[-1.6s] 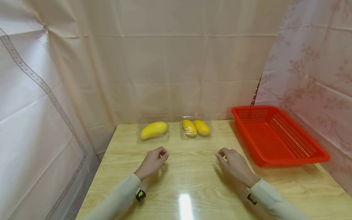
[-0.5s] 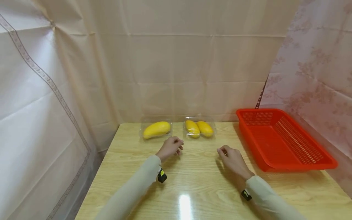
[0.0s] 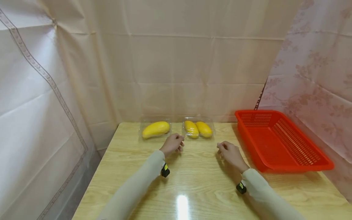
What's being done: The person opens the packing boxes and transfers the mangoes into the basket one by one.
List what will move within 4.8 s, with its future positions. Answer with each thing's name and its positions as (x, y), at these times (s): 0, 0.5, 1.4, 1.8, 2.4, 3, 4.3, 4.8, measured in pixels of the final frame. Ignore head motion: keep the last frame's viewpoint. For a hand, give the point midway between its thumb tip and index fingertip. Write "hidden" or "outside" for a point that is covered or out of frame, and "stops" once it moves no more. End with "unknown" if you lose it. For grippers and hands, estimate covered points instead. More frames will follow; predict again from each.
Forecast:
clear plastic clamshell box: (198, 128) (198, 128) (198, 128) (198, 128) (199, 128) (199, 130) (200, 144) (197, 154)
yellow mango: (204, 130) (204, 130) (204, 130) (204, 130) (205, 129) (205, 131) (206, 145) (203, 155)
yellow mango: (191, 130) (191, 130) (191, 130) (191, 130) (192, 129) (193, 132) (192, 145) (188, 156)
left hand: (184, 138) (186, 135) (186, 134) (186, 134) (186, 134) (187, 136) (184, 154) (180, 166)
right hand: (218, 145) (220, 141) (216, 136) (214, 136) (213, 134) (215, 136) (218, 153) (217, 166)

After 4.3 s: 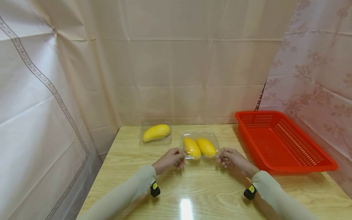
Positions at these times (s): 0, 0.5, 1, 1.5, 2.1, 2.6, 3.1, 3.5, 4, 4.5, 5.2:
clear plastic clamshell box: (200, 146) (197, 157) (194, 163) (193, 167) stops
yellow mango: (206, 147) (204, 157) (201, 164) (201, 167) stops
yellow mango: (192, 148) (189, 159) (186, 165) (184, 168) stops
left hand: (185, 156) (181, 169) (178, 176) (176, 181) (174, 182) (175, 182) (174, 180) (174, 182) (175, 184) stops
right hand: (219, 155) (218, 168) (217, 175) (216, 180) (215, 182) (215, 181) (219, 180) (215, 183) (203, 186) (193, 183) (186, 186)

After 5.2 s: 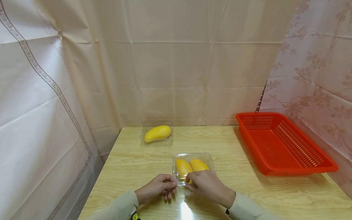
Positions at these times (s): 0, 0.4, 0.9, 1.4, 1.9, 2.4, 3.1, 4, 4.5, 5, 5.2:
right hand: (187, 186) (186, 183) (185, 183) (185, 183) (191, 182) (197, 181) (202, 179) (207, 178) (208, 169) (211, 164) (212, 161)

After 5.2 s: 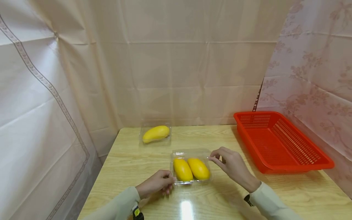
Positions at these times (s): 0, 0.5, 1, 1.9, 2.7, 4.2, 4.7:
clear plastic clamshell box: (191, 167) (192, 166) (192, 164) (192, 162) stops
right hand: (210, 160) (213, 153) (213, 148) (210, 145) (209, 146) stops

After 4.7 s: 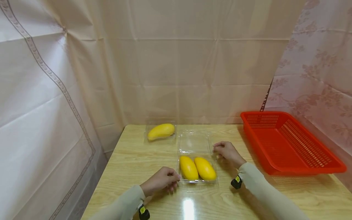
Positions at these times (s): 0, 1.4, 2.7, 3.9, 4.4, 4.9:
right hand: (214, 147) (215, 149) (209, 160) (202, 171) (202, 169) (203, 167)

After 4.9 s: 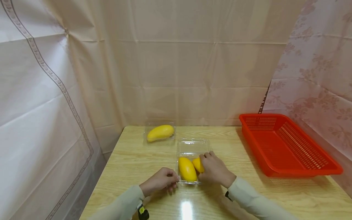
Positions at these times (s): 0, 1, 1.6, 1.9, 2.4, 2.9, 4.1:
yellow mango: (203, 166) (204, 165) (205, 163) (205, 163) (204, 161) (204, 159) (208, 154)
right hand: (202, 168) (207, 164) (206, 165) (205, 164) (206, 164) (204, 161) (209, 155)

